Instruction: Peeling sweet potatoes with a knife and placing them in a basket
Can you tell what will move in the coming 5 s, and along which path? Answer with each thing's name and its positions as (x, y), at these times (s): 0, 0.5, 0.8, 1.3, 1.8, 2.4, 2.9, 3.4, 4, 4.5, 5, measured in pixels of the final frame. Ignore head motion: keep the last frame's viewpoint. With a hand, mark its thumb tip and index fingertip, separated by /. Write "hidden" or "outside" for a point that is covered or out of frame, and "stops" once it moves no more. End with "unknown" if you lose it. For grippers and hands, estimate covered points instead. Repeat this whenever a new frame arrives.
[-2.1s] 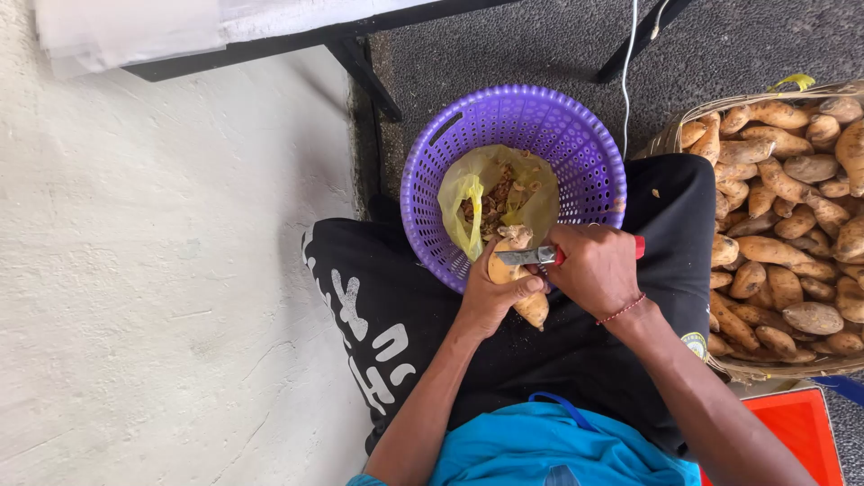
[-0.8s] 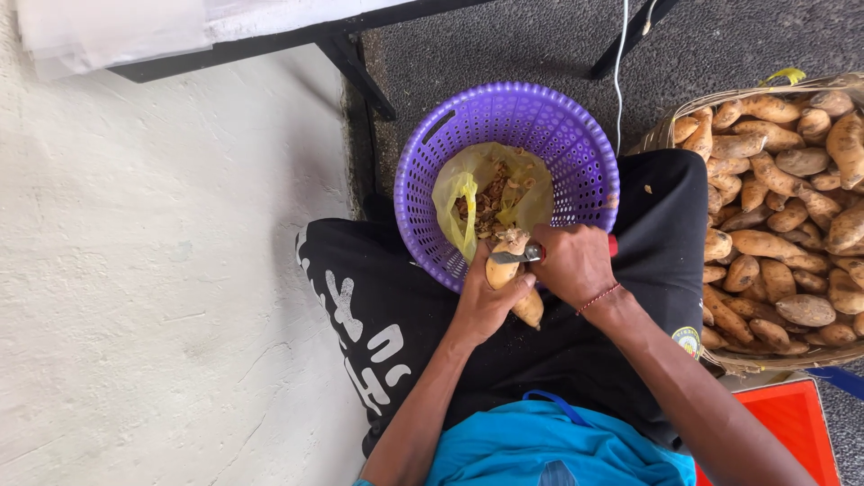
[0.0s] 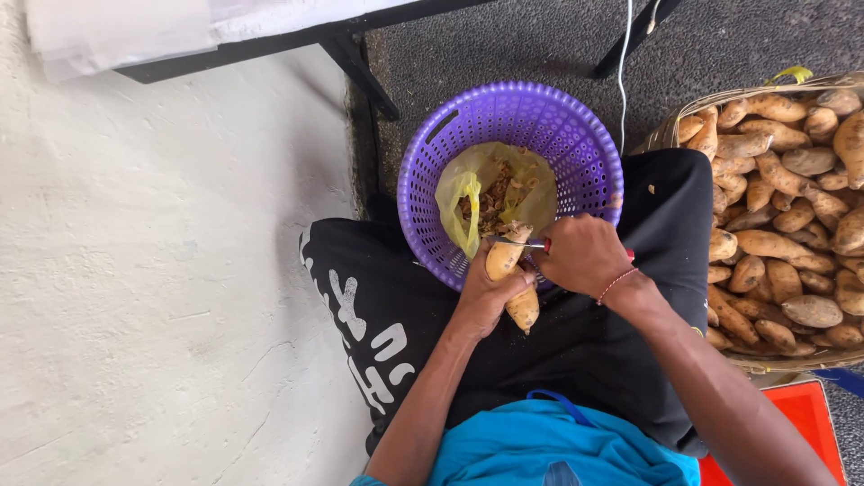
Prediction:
red-handled utility knife: (549, 246) (555, 246) (552, 249) (546, 250) (548, 248) (556, 244) (606, 227) (556, 267) (567, 255) (559, 273) (556, 272)
curved sweet potato: (513, 277) (513, 272) (512, 276) (507, 279) (508, 283) (512, 286) (514, 292) (515, 286) (515, 289) stops
left hand: (534, 278)/(515, 253) (520, 250)/(527, 251) (526, 262)/(531, 260) (526, 266)/(525, 265) (532, 274)/(532, 272) (534, 276)/(532, 269) (537, 287)/(534, 276) (525, 282)/(523, 261) (527, 290)/(526, 272) (532, 282)/(529, 263) (533, 286)/(531, 273)
right hand: (553, 253)/(555, 258) (557, 244)/(563, 248) (551, 250)/(558, 250) (542, 251)/(547, 248) (544, 249)/(552, 248) (548, 248)/(559, 245) (593, 231)/(607, 230) (553, 257)/(558, 265) (562, 251)/(572, 258) (554, 264)/(563, 271) (546, 269)/(562, 270)

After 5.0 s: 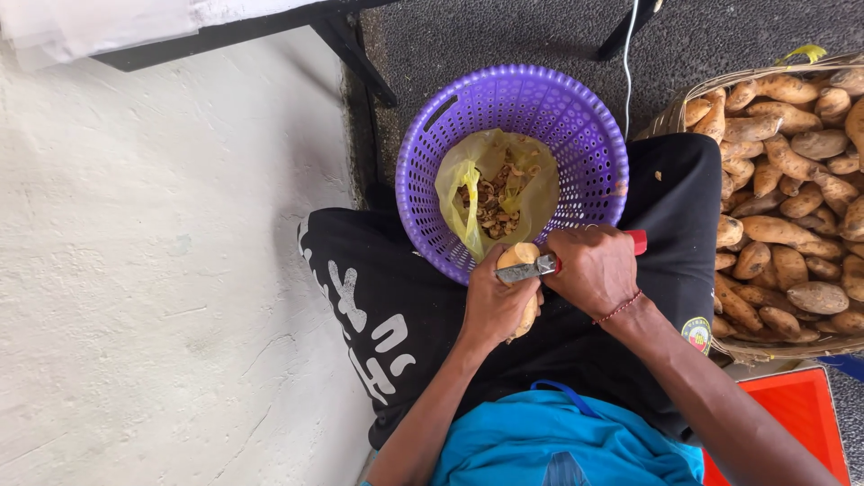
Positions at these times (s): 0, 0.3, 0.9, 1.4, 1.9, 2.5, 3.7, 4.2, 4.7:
red-handled utility knife: (559, 262) (594, 231) (580, 260) (567, 263) (562, 267) (586, 234) (586, 228) (582, 232) (583, 219)
curved sweet potato: (521, 285) (518, 292) (513, 303) (524, 304) (522, 305) (525, 283) (524, 292) (510, 258) (511, 267)
left hand: (536, 277)/(534, 263) (538, 296)/(538, 273) (533, 295)/(521, 266) (551, 287)/(545, 273) (551, 288)/(546, 278) (542, 268)/(549, 251) (554, 303)/(537, 298) (528, 263)/(512, 258) (537, 266)/(527, 255)
right hand: (548, 259)/(566, 260) (587, 233)/(601, 240) (566, 257)/(569, 258) (565, 253)/(567, 260) (553, 256)/(562, 263) (580, 236)/(585, 237) (579, 225)/(590, 232) (537, 228)/(567, 252) (549, 213)/(579, 235)

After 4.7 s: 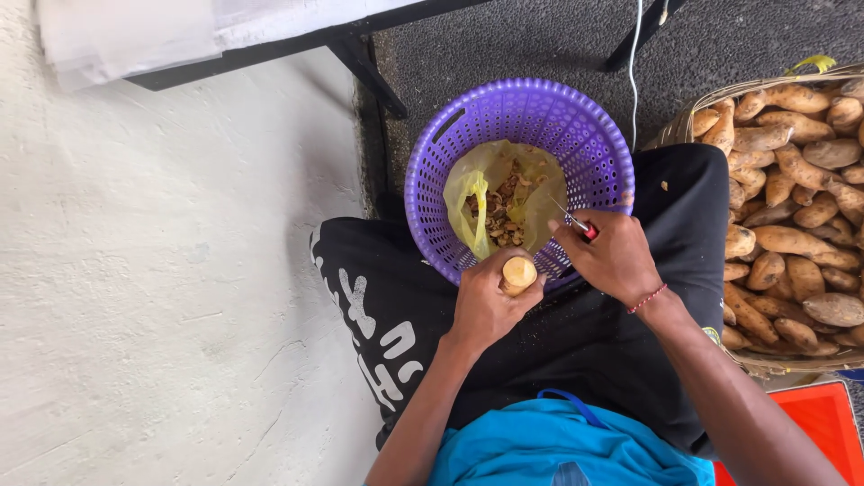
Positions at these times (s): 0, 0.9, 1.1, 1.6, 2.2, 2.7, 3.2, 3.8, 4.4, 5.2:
red-handled utility knife: (589, 229) (637, 223) (613, 229) (594, 242) (572, 266) (629, 237) (595, 267) (580, 278) (600, 247) outside
curved sweet potato: (517, 277) (545, 228) (551, 259) (526, 275) (530, 283) (545, 300) (530, 285) (537, 287) (536, 275) outside
left hand: (542, 275)/(533, 265) (491, 250)/(513, 221) (570, 283)/(560, 231) (564, 275)/(545, 267) (572, 297)/(555, 285) (586, 325)/(564, 313) (571, 303)/(549, 288) (578, 316)/(558, 297) (559, 303)/(538, 265) (489, 225)/(511, 244)
right hand: (554, 224)/(585, 246) (576, 216)/(575, 196) (551, 240)/(555, 216) (568, 232)/(590, 252) (553, 264)/(566, 263) (616, 239)/(631, 241) (578, 267)/(586, 264) (555, 275)/(572, 276) (563, 244)/(579, 241) outside

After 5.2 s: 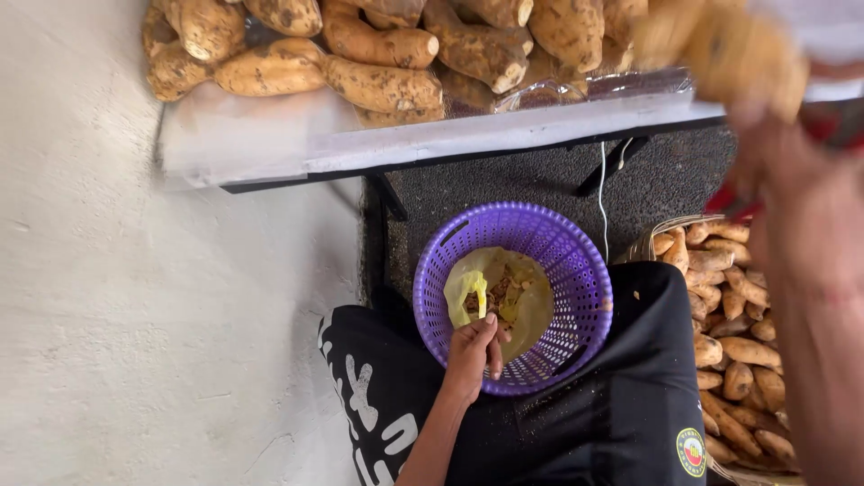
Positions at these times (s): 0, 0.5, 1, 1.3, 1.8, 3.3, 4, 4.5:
red-handled utility knife: (756, 182) (808, 250) (845, 298) (863, 321) (749, 359) (695, 349) (553, 313) (560, 303)
tapered sweet potato: (749, 351) (749, 351) (749, 351) (749, 351) (749, 351) (619, 304) (513, 338) (528, 327)
left hand: (492, 317)/(512, 336) (512, 342)/(517, 310) (495, 328)/(481, 288) (521, 338)/(523, 311) (520, 340)/(518, 316) (503, 329)/(533, 311) (539, 339)/(517, 324) (517, 327)/(522, 318)

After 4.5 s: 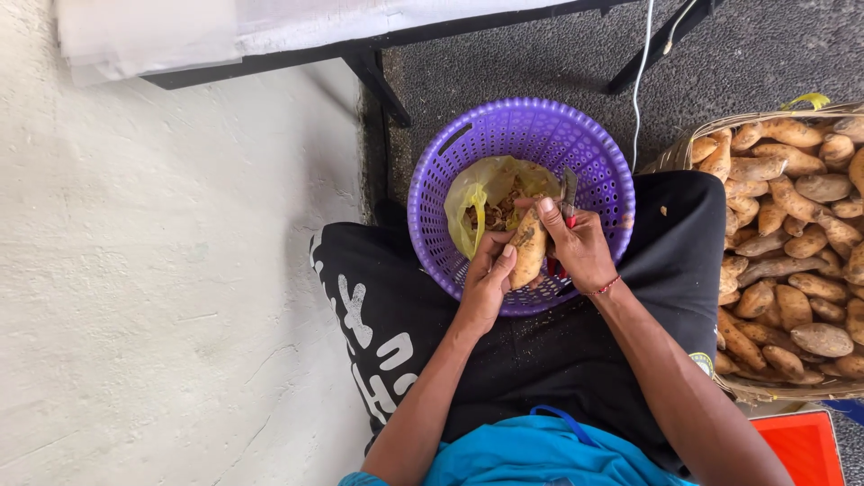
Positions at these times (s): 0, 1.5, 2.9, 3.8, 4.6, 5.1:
red-handled utility knife: (567, 220) (575, 223) (604, 211) (576, 228) (569, 234) (615, 209)
tapered sweet potato: (528, 247) (527, 249) (540, 234) (527, 264) (514, 271) (507, 260)
left hand: (515, 247)/(523, 236) (529, 256)/(520, 222) (515, 237)/(526, 216) (526, 247)/(535, 228) (511, 241)/(529, 230) (518, 253)/(522, 238)
right hand: (530, 194)/(523, 217) (540, 202)/(527, 205) (568, 188)/(552, 185) (539, 215)/(526, 207) (523, 226)/(512, 216) (580, 190)/(571, 205)

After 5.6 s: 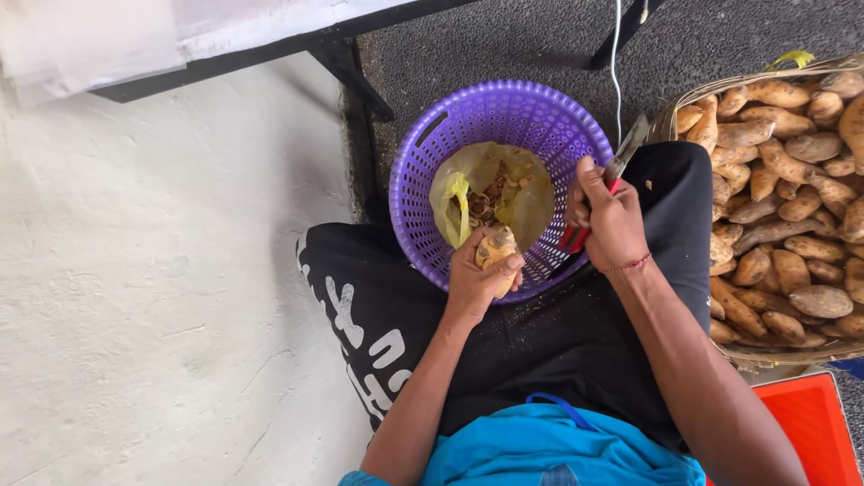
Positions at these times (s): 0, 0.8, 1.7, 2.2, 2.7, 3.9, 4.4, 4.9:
red-handled utility knife: (607, 184) (556, 261) (567, 268) (559, 268) (562, 267) (569, 265) (605, 241) (557, 288)
tapered sweet potato: (497, 258) (511, 272) (512, 272) (514, 272) (516, 274) (511, 282) (504, 282) (520, 301)
left hand: (523, 260)/(511, 242) (549, 290)/(526, 266) (568, 293)/(521, 260) (570, 287)/(519, 262) (571, 287)/(519, 268) (563, 302)/(504, 273) (547, 296)/(510, 285) (547, 305)/(528, 290)
right hand: (582, 154)/(578, 200) (539, 252)/(558, 263) (556, 260)/(564, 268) (549, 258)/(562, 266) (540, 258)/(564, 262) (558, 259)/(572, 266) (592, 247)/(603, 248) (549, 271)/(557, 285)

